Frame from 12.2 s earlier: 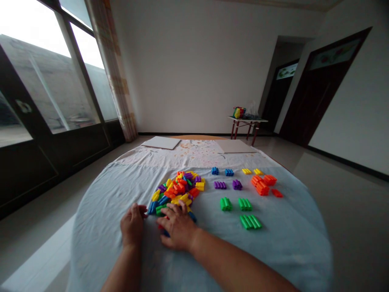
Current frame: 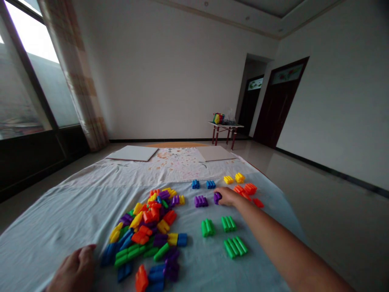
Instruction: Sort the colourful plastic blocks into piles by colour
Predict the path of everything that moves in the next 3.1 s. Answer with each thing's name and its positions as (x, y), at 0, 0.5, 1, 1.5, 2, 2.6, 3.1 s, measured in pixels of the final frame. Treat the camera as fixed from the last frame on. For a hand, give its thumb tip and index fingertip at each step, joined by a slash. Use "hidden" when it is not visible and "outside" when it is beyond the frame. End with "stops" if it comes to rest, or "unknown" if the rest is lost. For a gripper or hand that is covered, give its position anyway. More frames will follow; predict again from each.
small purple block: (160, 240) (160, 240) (160, 240) (160, 240) (164, 242) (184, 228) (203, 208)
right hand: (220, 204)/(213, 196) (221, 203)/(213, 190) (221, 202)/(213, 189) (172, 239)/(164, 229) (170, 247)/(159, 244) (190, 238)/(178, 229) (210, 213)/(198, 207)

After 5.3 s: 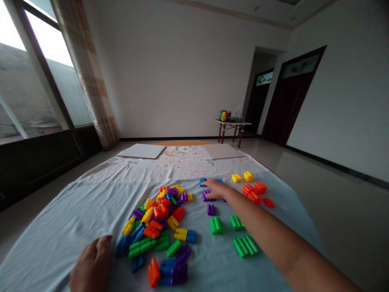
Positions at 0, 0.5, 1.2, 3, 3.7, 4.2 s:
small blue block: (191, 236) (191, 236) (191, 236) (190, 243) stops
left hand: (104, 238)/(112, 239) (104, 238)/(111, 239) (103, 238)/(111, 238) (144, 241)/(148, 227) (169, 236)/(170, 227) (180, 241)/(182, 228)
right hand: (207, 198)/(201, 187) (210, 215)/(203, 207) (216, 198)/(207, 195) (186, 252)/(184, 235) (190, 252)/(187, 235) (192, 250)/(193, 226)

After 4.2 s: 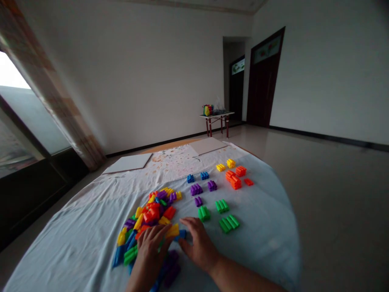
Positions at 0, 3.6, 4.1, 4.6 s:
small blue block: (182, 234) (199, 169) stops
right hand: (182, 241)/(180, 220) (200, 171)/(201, 169) (199, 172)/(201, 169) (193, 166)/(193, 166)

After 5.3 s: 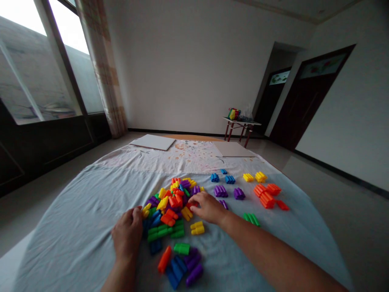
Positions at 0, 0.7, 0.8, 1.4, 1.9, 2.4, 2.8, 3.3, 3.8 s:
wide green block: (177, 229) (177, 229) (178, 233) (200, 231) (210, 246) (210, 240) (255, 213) (254, 215) (258, 216)
small green block: (167, 231) (167, 231) (167, 231) (191, 227) (202, 237) (200, 233) (180, 212) (180, 211) (209, 239)
left hand: (138, 209)/(142, 209) (137, 209)/(142, 209) (138, 209)/(142, 208) (138, 207)/(140, 207) (139, 207)/(142, 205) (200, 243)/(200, 222) (185, 220)/(179, 207) (184, 217)/(178, 206) (209, 249)/(208, 229)
right hand: (192, 209)/(188, 206) (179, 236)/(178, 224) (178, 241)/(177, 226) (200, 249)/(197, 221) (212, 263)/(207, 236) (213, 255)/(209, 229) (254, 219)/(254, 206) (249, 217)/(255, 206) (221, 264)/(214, 234)

